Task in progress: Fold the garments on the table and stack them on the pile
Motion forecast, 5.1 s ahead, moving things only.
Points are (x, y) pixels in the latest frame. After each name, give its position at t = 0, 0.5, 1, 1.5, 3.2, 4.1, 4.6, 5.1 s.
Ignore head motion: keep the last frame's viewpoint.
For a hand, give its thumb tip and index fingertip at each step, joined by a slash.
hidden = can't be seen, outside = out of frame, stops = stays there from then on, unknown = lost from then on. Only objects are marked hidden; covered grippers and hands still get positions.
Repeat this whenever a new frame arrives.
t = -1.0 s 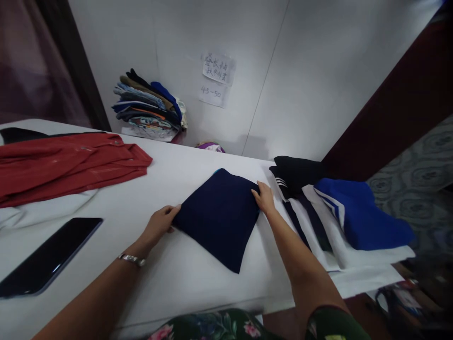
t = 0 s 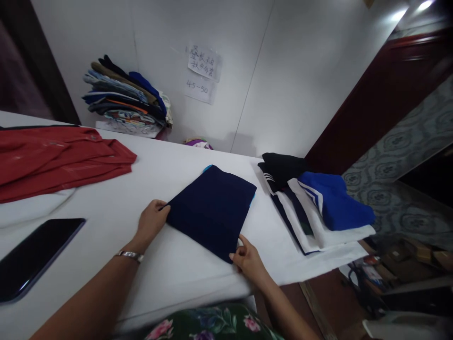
navy folded garment with light blue trim: (214, 210) (212, 209) (213, 212) (213, 215) (219, 224) (221, 227) (220, 227) (211, 222)
left hand: (170, 206)/(168, 206) (166, 205)/(168, 205) (163, 209)/(169, 207) (164, 210)/(169, 208) (174, 208)/(168, 198) (214, 225)/(206, 208) (204, 220)/(199, 206) (184, 204)/(177, 200)

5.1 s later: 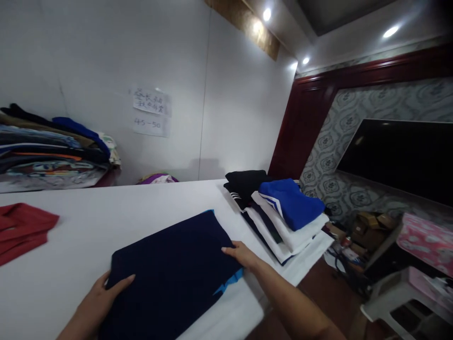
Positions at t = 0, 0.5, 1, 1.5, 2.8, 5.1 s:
navy folded garment with light blue trim: (176, 272) (171, 281) (172, 282) (168, 284) (164, 289) (247, 182)
left hand: (134, 263)/(125, 260) (132, 263)/(120, 252) (157, 259)/(146, 247) (127, 266)/(108, 263) (123, 304)/(132, 301) (126, 312)/(132, 307)
right hand: (220, 249)/(221, 251) (208, 246)/(212, 224) (192, 236)/(198, 222) (235, 248)/(234, 241) (196, 275)/(196, 271) (188, 251)/(182, 247)

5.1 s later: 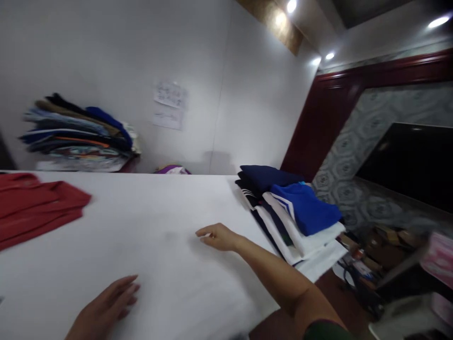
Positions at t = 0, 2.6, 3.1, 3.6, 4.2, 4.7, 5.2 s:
red button-up shirt: (35, 205) (221, 247) (225, 223) (171, 252) (179, 264) (178, 275) (172, 289)
left hand: (145, 288)/(149, 284) (255, 205)/(250, 203) (223, 172)/(227, 173) unknown

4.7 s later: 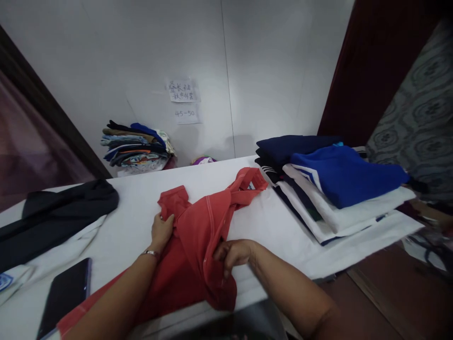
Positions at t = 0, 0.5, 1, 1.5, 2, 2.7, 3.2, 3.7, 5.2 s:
red button-up shirt: (195, 246) (196, 252) (230, 240) (209, 231) (193, 229) (192, 239) (199, 261) (218, 247) (160, 138)
left hand: (173, 213)/(166, 212) (173, 214)/(167, 212) (173, 217)/(167, 210) (178, 219)/(167, 206) (182, 223)/(190, 215) (188, 219)/(182, 228) (221, 273)/(232, 265) (216, 179)/(214, 178) unknown

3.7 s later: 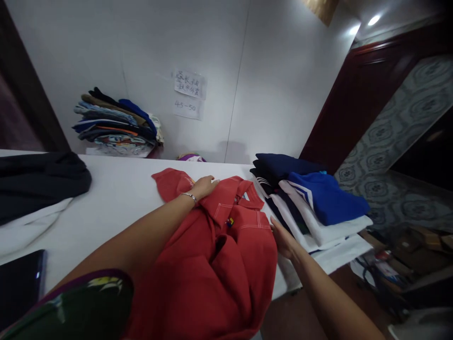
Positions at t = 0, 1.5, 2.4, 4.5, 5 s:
red button-up shirt: (212, 250) (196, 131) (186, 234) (182, 234) (185, 229)
right hand: (267, 217)/(258, 223) (422, 65)/(359, 96) (219, 182)/(216, 174) (278, 214)/(279, 205) (284, 188)/(285, 191)

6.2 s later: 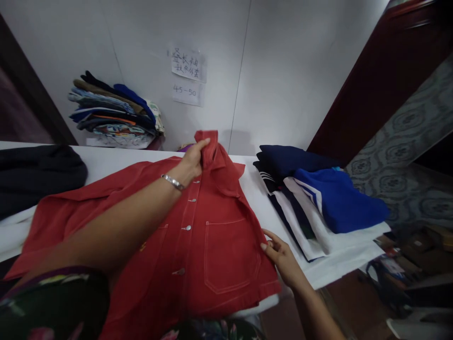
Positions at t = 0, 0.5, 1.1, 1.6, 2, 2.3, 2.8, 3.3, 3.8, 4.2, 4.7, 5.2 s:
red button-up shirt: (173, 236) (164, 238) (153, 239) (154, 236) (149, 243) (148, 244) (152, 249) (156, 239) (160, 243) (160, 243) (170, 240) (154, 247)
left hand: (211, 139)/(213, 144) (159, 93)/(169, 100) (148, 123)/(154, 124) (200, 258)/(206, 246) (172, 251)/(174, 243) (171, 265)/(176, 246) (178, 213)/(175, 210) (180, 190)/(180, 191) (188, 201)/(186, 192) (179, 202)/(179, 195) (51, 221)/(32, 223) (71, 174)/(80, 175)
right hand: (260, 245)/(257, 231) (173, 266)/(171, 241) (190, 267)/(185, 249) (221, 213)/(206, 220) (206, 247)/(204, 240) (199, 267)/(201, 248) (210, 224)/(216, 205) (202, 215)/(210, 203) (194, 223)/(201, 208) (197, 238)/(199, 223) (198, 265)/(196, 244) (195, 263)/(196, 242)

